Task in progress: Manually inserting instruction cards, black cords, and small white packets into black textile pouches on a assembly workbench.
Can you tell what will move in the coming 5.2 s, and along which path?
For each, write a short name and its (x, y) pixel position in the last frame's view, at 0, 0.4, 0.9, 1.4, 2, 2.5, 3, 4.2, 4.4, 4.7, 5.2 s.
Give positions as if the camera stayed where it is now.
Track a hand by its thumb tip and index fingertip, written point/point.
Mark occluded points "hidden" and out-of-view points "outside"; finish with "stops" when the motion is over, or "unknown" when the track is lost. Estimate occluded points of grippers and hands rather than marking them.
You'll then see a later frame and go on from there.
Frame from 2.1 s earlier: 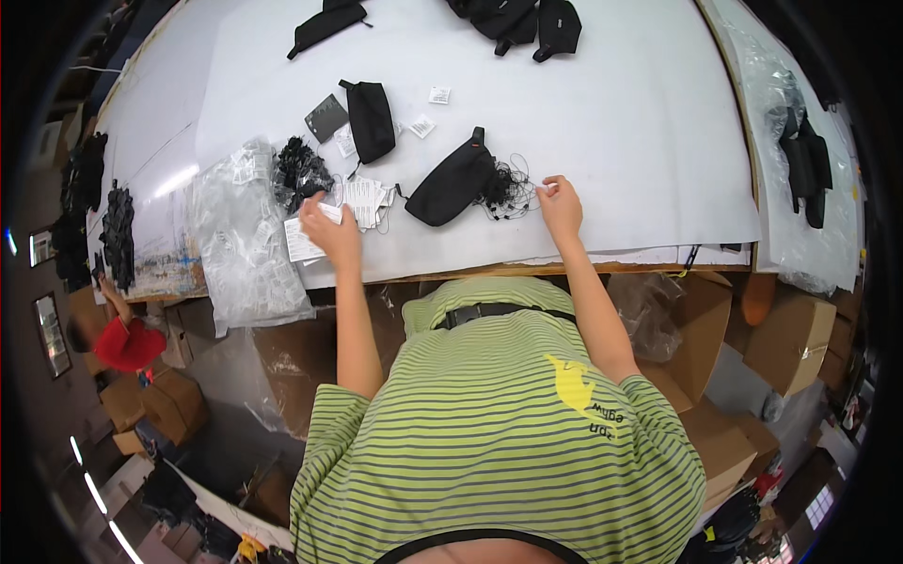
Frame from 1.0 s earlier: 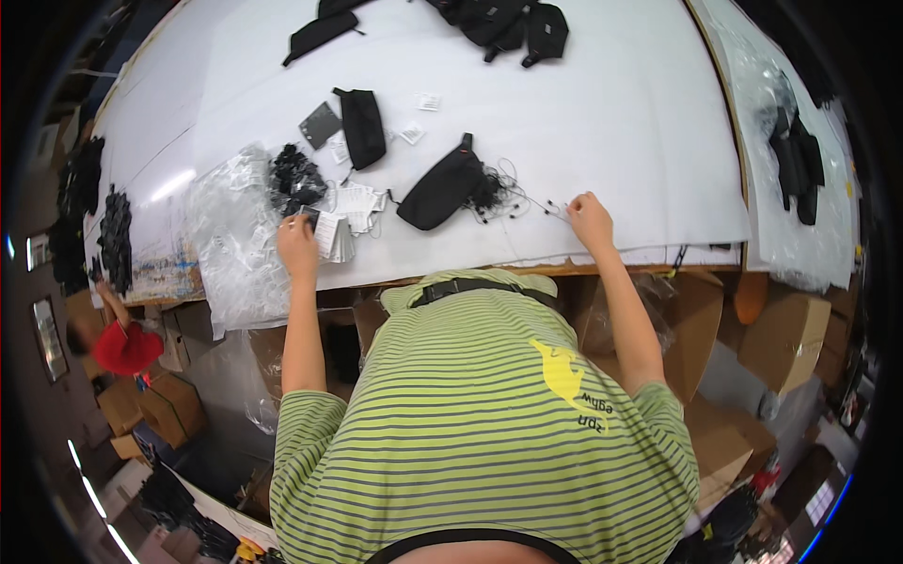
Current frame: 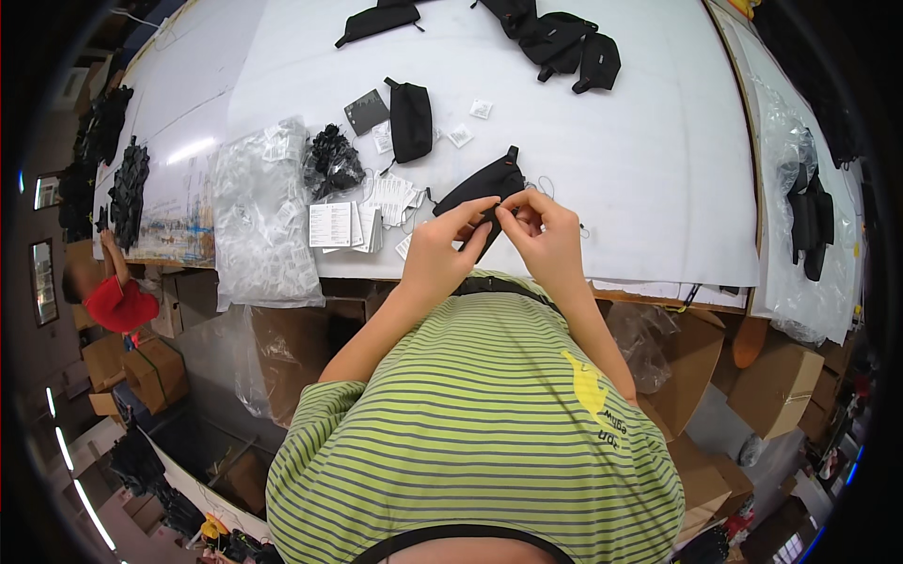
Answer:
black zip pouch: (483, 185) (483, 185) (483, 185) (483, 185) (494, 243) (447, 253) (450, 278) (433, 298) (438, 308) (428, 293) (456, 269)
black and white folded card: (485, 233) (489, 266) (499, 245) (554, 231) (520, 224) (474, 278) (480, 242) (493, 280) (501, 240) (486, 230) (525, 213)
white printed card: (406, 245) (406, 245) (430, 248) (400, 203) stops
thin black cord: (502, 204) (493, 232) (526, 225) (581, 213) (511, 233) (455, 260) (479, 263) (491, 232) (520, 245) (508, 236) (554, 213)
left hand: (489, 232)/(493, 201) (484, 234)/(489, 233) (424, 250)/(414, 229) (467, 169)/(452, 153) (496, 249)/(495, 236) (442, 267)/(439, 265) (468, 271)/(468, 268) (465, 265)/(474, 272) (445, 288)/(448, 280) (412, 298)/(416, 287) (431, 285)/(423, 267)
right hand: (502, 213)/(511, 215) (499, 235)/(507, 238) (531, 224)/(527, 231) (586, 227)/(579, 227) (525, 236)/(527, 234) (469, 268)/(470, 258) (494, 256)/(495, 247) (499, 262)/(493, 220) (540, 232)/(525, 191) (536, 217)/(519, 182) (587, 205)/(576, 169)

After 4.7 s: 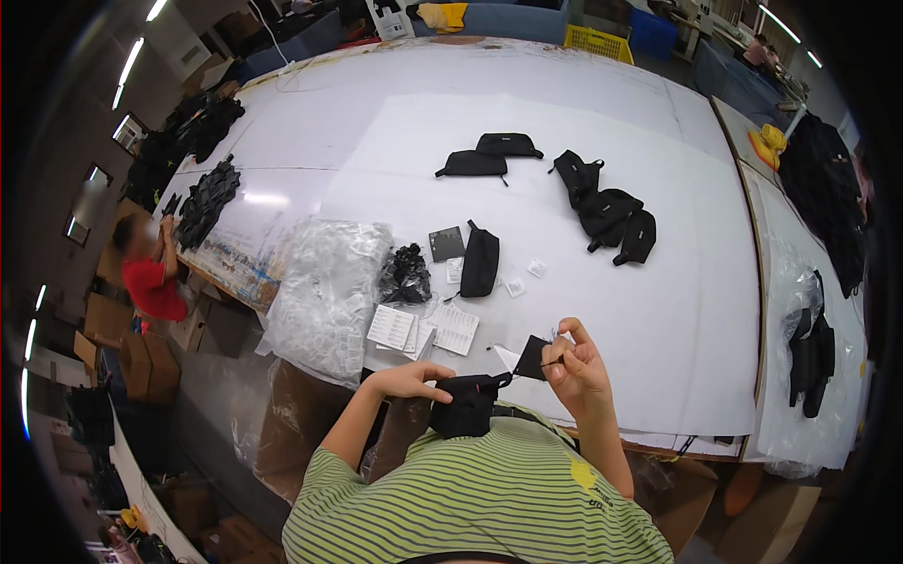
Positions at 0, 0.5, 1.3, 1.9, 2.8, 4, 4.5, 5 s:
black zip pouch: (463, 405) (492, 389) (497, 390) (491, 407) (504, 407) (515, 399) (545, 402) (564, 343)
black and white folded card: (531, 358) (560, 350) (555, 361) (589, 348) (626, 331) hidden hidden hidden
thin black cord: (545, 365) (580, 354) (586, 365) (586, 359) (586, 351) hidden hidden hidden
left hand: (449, 405)/(453, 397) (469, 397)/(466, 382) (477, 398)/(473, 388) (471, 418)/(480, 411) (484, 416)/(476, 410) (504, 400)/(506, 391) (514, 299)/(512, 286) (554, 332)/(555, 297)
right hand: (567, 354)/(560, 329) (603, 350)/(600, 324) (619, 356)/(619, 337) (520, 411)/(507, 402) (639, 337)/(628, 335) (524, 400)/(533, 398) (558, 430)/(572, 423) (575, 376)/(584, 373)

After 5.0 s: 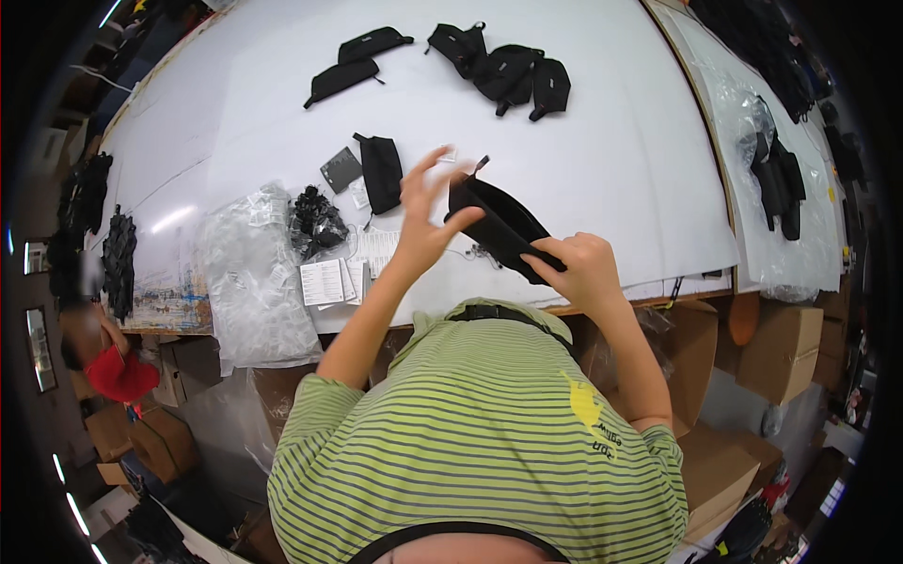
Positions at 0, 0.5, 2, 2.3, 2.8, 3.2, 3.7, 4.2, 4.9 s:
black zip pouch: (502, 228) (464, 222) (467, 239) (497, 222) (487, 261) (507, 300) (593, 172) (569, 190) (569, 190)
thin black cord: hidden hidden hidden hidden hidden hidden hidden (524, 259) (537, 246)
left hand: (486, 219)/(471, 180) (452, 204)/(457, 198) (387, 164)/(381, 162) (516, 360)/(546, 314) (457, 249)/(458, 223) (473, 316)/(485, 287) (325, 266)/(305, 256) (325, 289)/(290, 283) (314, 284)/(295, 280)
right hand: (530, 260)/(540, 253) (521, 227)/(507, 222) (494, 272)/(499, 244) (528, 241)/(515, 228) (541, 232)/(514, 234) (543, 264)/(540, 261) (613, 188)/(620, 177) (530, 267)/(532, 261) (539, 251)/(544, 249)

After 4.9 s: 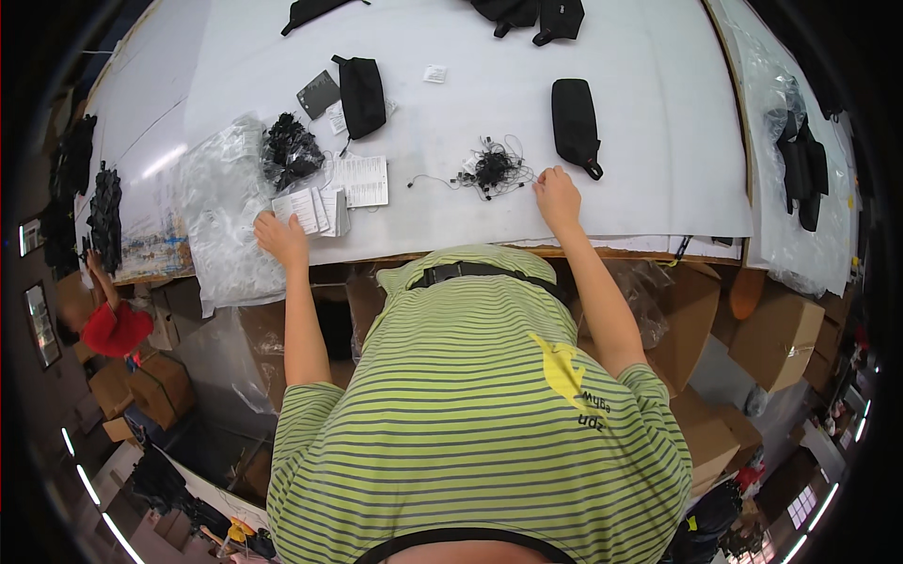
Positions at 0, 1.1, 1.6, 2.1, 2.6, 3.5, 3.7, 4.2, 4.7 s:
black zip pouch: (361, 96) (361, 96) (361, 96) (361, 96) (361, 96) (373, 100) (401, 104) (425, 155) (412, 177)
black and white folded card: (293, 211) (429, 232) (418, 246) (447, 238) (450, 147) (487, 126) (499, 145) (437, 191) (439, 208)
thin black cord: (533, 179) (471, 210) (460, 213) (467, 208) (458, 136) (504, 144) (517, 155) (437, 182) (429, 194)
left hand: (292, 216)/(271, 214) (449, 226)/(446, 212) (446, 231)/(446, 214) (458, 209)/(461, 206) (451, 138)/(451, 141) (373, 74)/(366, 64) (447, 93)/(433, 84) (424, 190)/(420, 181) (404, 193)/(402, 193)
right hand: (536, 185)/(542, 183) (478, 216)/(482, 216) (469, 218)/(475, 207) (471, 215)/(480, 208) (468, 140)/(470, 149) (504, 144)/(502, 149) (516, 155)/(513, 158) (449, 184)/(452, 181) (450, 189)/(452, 182)

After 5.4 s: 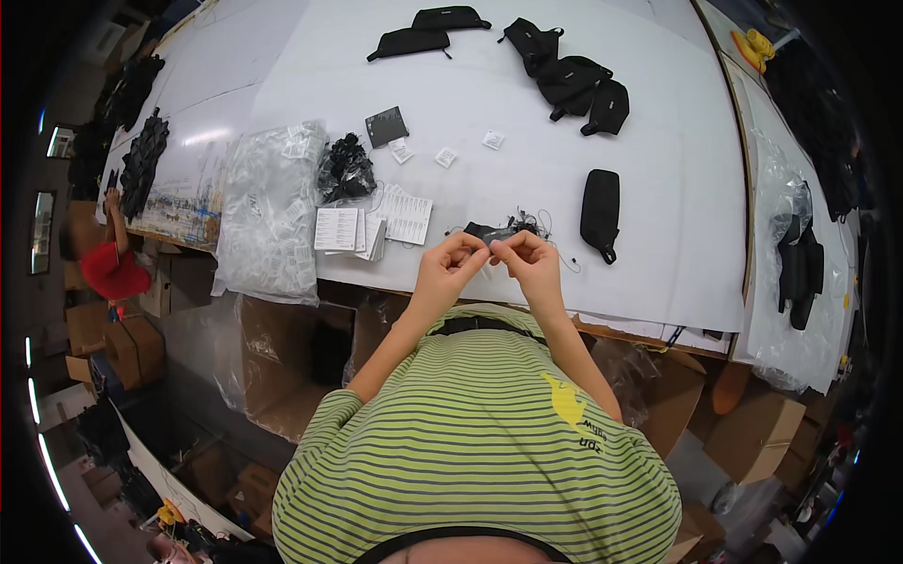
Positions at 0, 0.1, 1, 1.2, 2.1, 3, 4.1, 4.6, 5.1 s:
black zip pouch: (483, 235) (482, 235) (467, 248) (468, 249) (445, 302) (449, 294) (416, 297) (440, 306) (428, 316)
black and white folded card: (498, 237) (498, 237) (497, 226) (497, 227) (446, 229) (527, 217) (575, 296) (491, 260) (505, 270)
thin black cord: (490, 250) (491, 249) (497, 238) (496, 238) (517, 228) (548, 245) (520, 272) (501, 268) (485, 264)
left hand: (483, 254)/(483, 253) (483, 254)/(482, 254) (488, 242)/(486, 246) (490, 242)/(486, 246) (463, 272)/(473, 265) (427, 294)/(424, 287) (398, 303)/(396, 289) (423, 322)/(416, 308) (410, 334)/(401, 319)
right hand: (497, 243)/(501, 253) (496, 243)/(500, 253) (502, 228)/(501, 236) (500, 230)/(499, 236) (542, 205)/(536, 218) (580, 227)/(575, 235) (572, 320)/(577, 277) (512, 290)/(505, 259) (443, 315)/(434, 281)

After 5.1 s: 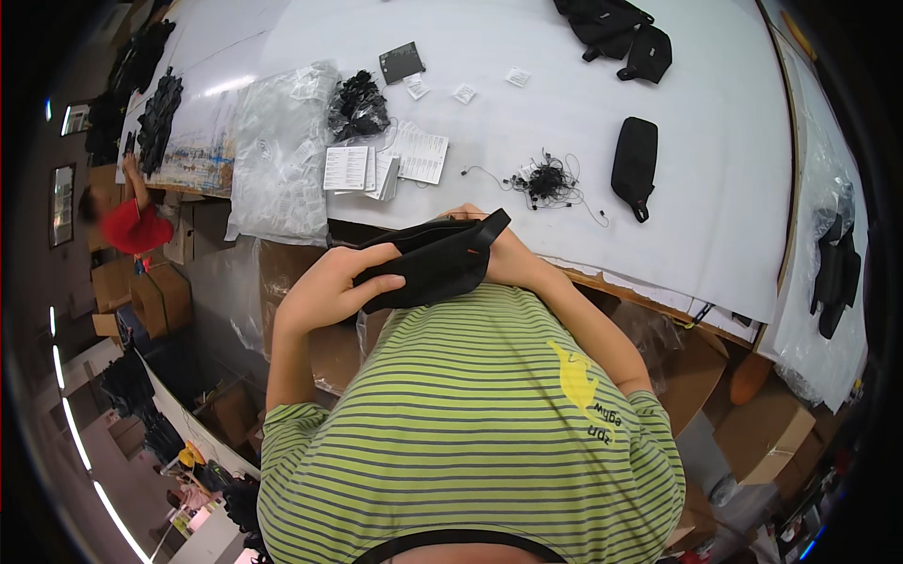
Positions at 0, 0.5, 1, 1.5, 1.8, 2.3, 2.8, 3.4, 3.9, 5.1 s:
black zip pouch: (426, 262) (385, 251) (427, 258) (445, 258) (450, 257) (454, 241) (486, 198) (492, 199) (507, 145) (511, 157)
black and white folded card: (520, 216) (534, 227) (592, 155) (551, 173) (537, 173) (522, 168) (475, 179) hidden hidden hidden
thin black cord: (498, 208) (483, 204) (524, 187) (546, 215) (542, 213) hidden hidden hidden hidden hidden
left hand: (402, 283)/(396, 265) (364, 264)/(358, 249) (402, 272)/(398, 259) (426, 277)/(420, 264) (429, 275)/(423, 262) (431, 259)/(427, 245) (471, 210)/(471, 191) (475, 101)/(464, 93) (476, 110)/(438, 57) (519, 124)/(528, 127)
right hand: (449, 262)/(440, 224) (533, 226)/(523, 210) (620, 182)/(598, 175) (555, 175)/(535, 178) (545, 169)/(521, 180) (537, 161)/(524, 177) (491, 192)/(509, 198) (511, 239)/(531, 234) (528, 187)/(538, 178) (545, 254)/(547, 241)

